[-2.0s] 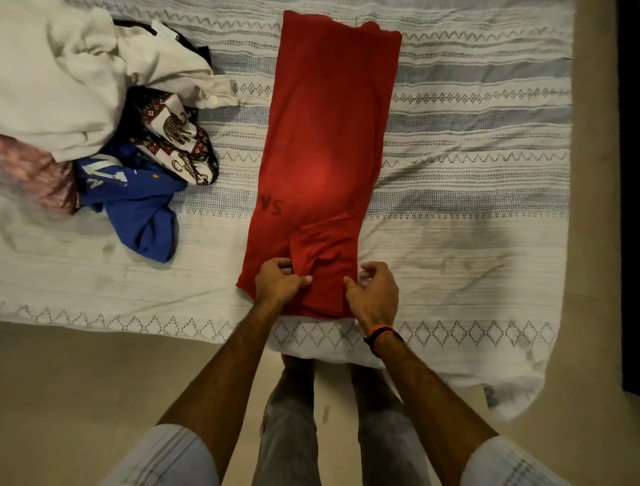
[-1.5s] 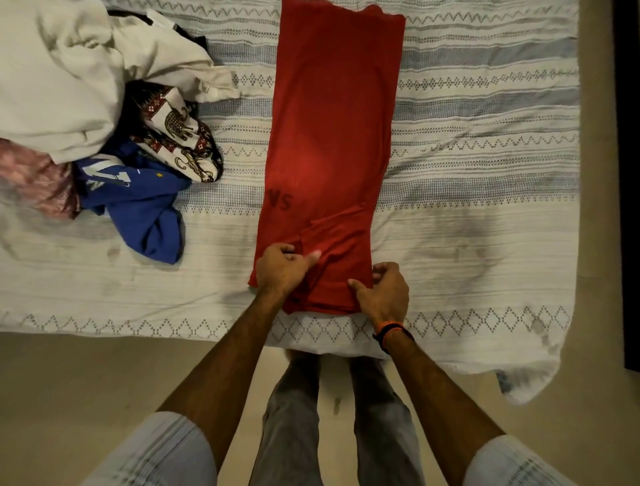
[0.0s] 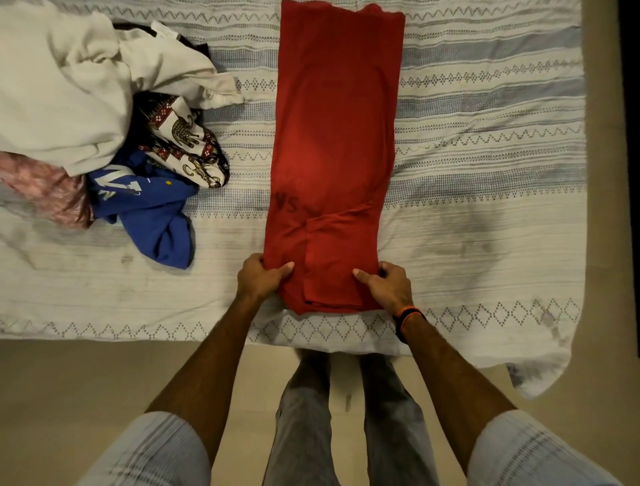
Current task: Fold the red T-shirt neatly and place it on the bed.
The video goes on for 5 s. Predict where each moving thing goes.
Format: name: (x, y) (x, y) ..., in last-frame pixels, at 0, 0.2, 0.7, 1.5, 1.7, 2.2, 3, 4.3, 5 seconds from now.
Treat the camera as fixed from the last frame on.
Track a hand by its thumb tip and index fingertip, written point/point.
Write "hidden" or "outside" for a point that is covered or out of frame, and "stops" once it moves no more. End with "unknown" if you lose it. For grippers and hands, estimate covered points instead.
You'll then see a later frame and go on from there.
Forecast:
red T-shirt: (333, 160) (333, 161) (338, 207) (347, 200) (343, 187) (339, 178) (341, 180) (354, 213) (346, 207)
left hand: (298, 264)/(272, 260) (296, 267)/(280, 265) (300, 314)/(287, 307) (291, 283)/(294, 280) (288, 230)/(289, 229) (312, 255)/(303, 228) (301, 245)/(300, 246) (296, 190)/(297, 195) (338, 241)/(323, 179)
right hand: (352, 267)/(364, 269) (355, 272)/(366, 269) (381, 319)/(391, 307) (416, 277)/(428, 257) (399, 226)/(402, 226) (359, 247)/(368, 222) (376, 237)/(385, 239) (420, 182)/(439, 185) (358, 230)/(375, 173)

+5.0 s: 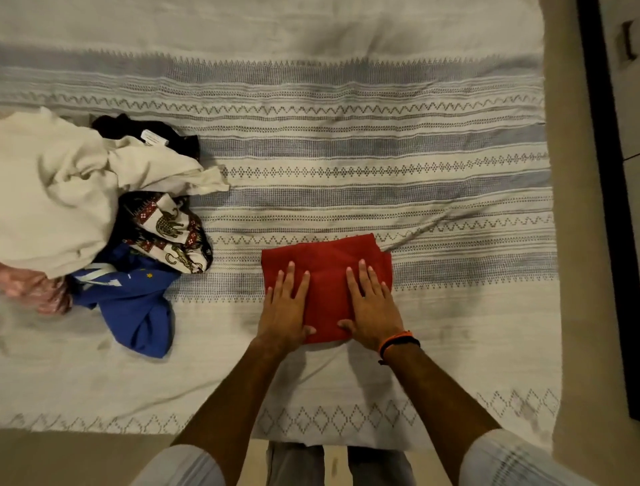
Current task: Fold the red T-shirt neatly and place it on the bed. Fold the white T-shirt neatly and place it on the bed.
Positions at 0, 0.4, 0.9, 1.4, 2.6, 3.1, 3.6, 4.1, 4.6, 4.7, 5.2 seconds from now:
red T-shirt: (327, 288) (327, 290) (325, 291) (369, 258) (469, 201) (476, 188) stops
left hand: (317, 329)/(304, 268) (304, 308)/(265, 275) (310, 294)/(283, 281) (365, 255)/(338, 234) (476, 202)/(443, 187) (425, 247)/(389, 228) (137, 358)/(114, 351) outside outside outside outside
right hand: (337, 319)/(353, 264) (351, 296)/(387, 268) (356, 288)/(374, 277) (424, 252)/(441, 239) (556, 205)/(567, 191) (516, 235)/(526, 212) (262, 321)/(276, 289) (55, 284)/(58, 261) outside/(2, 175) outside outside

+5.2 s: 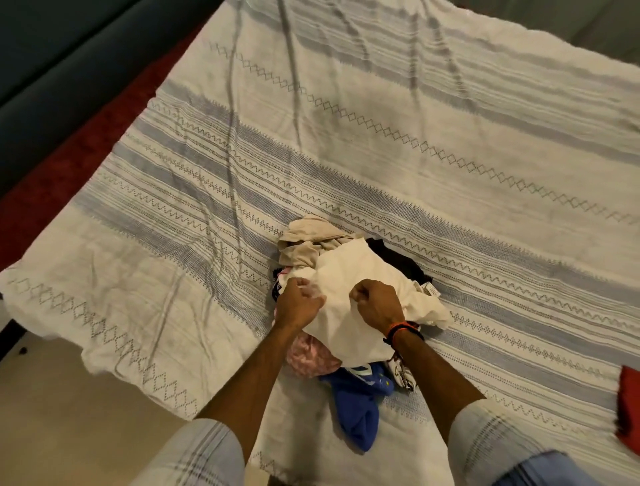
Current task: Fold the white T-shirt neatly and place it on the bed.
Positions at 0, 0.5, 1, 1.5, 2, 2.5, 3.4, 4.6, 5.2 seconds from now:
white sleeveless T-shirt: (347, 298) (355, 295) (360, 301) (370, 331) (368, 317) (386, 262) (453, 300) (545, 347) (515, 324)
left hand: (325, 297)/(308, 283) (355, 321)/(354, 324) (329, 289)/(349, 305) (451, 336)/(436, 305) (490, 389)/(499, 327) (450, 245)/(398, 220) outside outside outside
right hand: (359, 299)/(351, 300) (363, 273)/(362, 297) (411, 323)/(390, 316) (444, 382)/(450, 325) (493, 359)/(529, 338) outside outside outside outside

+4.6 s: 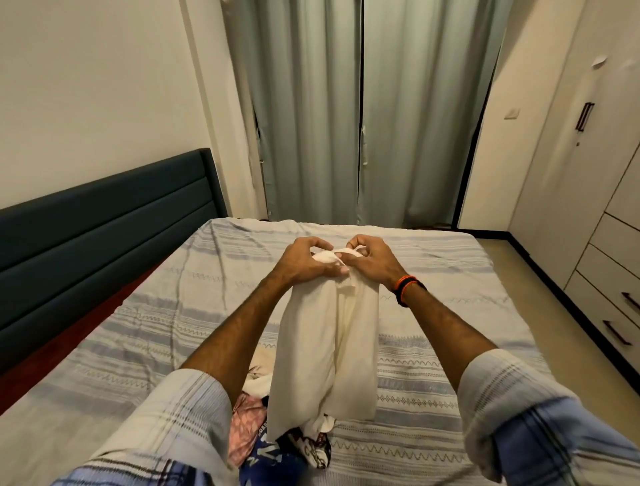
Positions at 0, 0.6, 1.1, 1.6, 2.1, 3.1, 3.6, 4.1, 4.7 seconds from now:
white sleeveless T-shirt: (327, 341) (309, 335) (317, 344) (304, 338) (315, 347) (302, 357) (299, 362) (306, 363) (310, 368)
left hand: (345, 266)/(331, 251) (293, 237)/(290, 235) (333, 278)/(323, 265) (291, 255)/(283, 259) (322, 286)/(315, 274) (305, 302)/(303, 267) (299, 316)/(302, 272) (298, 298)/(298, 302) (325, 289)/(307, 277)
right hand: (338, 253)/(348, 255) (340, 280)/(349, 286) (319, 267)/(324, 265) (333, 280)/(349, 286) (308, 285)/(316, 276) (320, 289)/(325, 270) (309, 314)/(304, 305) (322, 300)/(323, 298) (330, 288)/(336, 276)

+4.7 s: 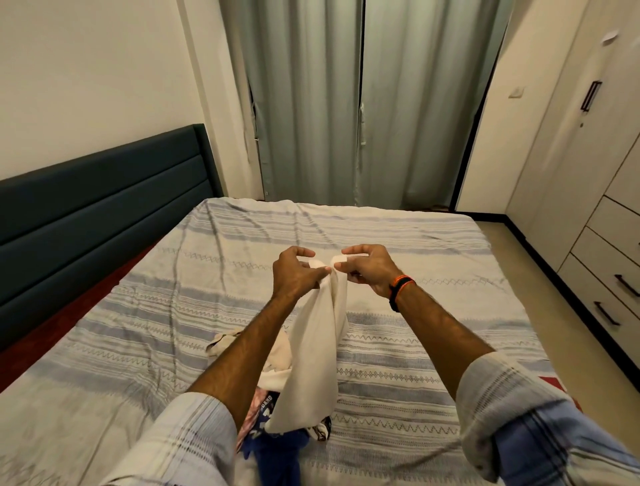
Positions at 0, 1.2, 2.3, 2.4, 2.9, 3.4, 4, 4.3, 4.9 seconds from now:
white sleeveless T-shirt: (315, 346) (309, 352) (302, 331) (304, 322) (327, 282) (346, 281) (376, 263) (393, 239) (439, 259)
left hand: (331, 268)/(312, 255) (326, 273)/(311, 245) (320, 255)/(311, 251) (315, 258)/(306, 254) (289, 257)/(278, 247) (286, 175)/(279, 174) (308, 151)/(302, 150) (333, 116)/(323, 117) (366, 129)/(358, 142)
right hand: (335, 267)/(341, 255) (329, 267)/(327, 253) (328, 251)/(325, 250) (329, 236)/(325, 238) (382, 185)/(379, 189) (425, 168)/(423, 171) (474, 143)/(468, 149) (511, 114)/(502, 121) (546, 129)/(541, 136)

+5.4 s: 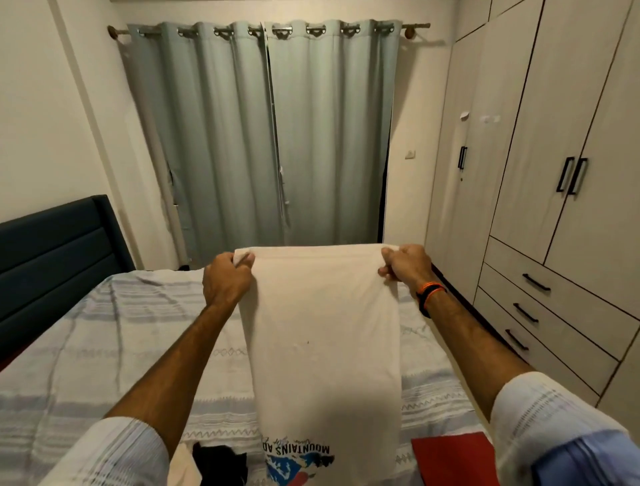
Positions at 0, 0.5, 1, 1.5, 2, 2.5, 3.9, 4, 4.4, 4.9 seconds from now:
white sleeveless T-shirt: (324, 361) (316, 292) (318, 280) (310, 443) outside outside outside outside outside outside
left hand: (248, 251)/(240, 262) (261, 218)/(264, 222) (253, 255)/(253, 258) (258, 466)/(253, 476) outside outside outside outside outside outside
right hand: (386, 249)/(385, 261) (367, 213)/(363, 218) (382, 245)/(375, 243) (392, 452)/(389, 456) outside outside outside outside outside outside

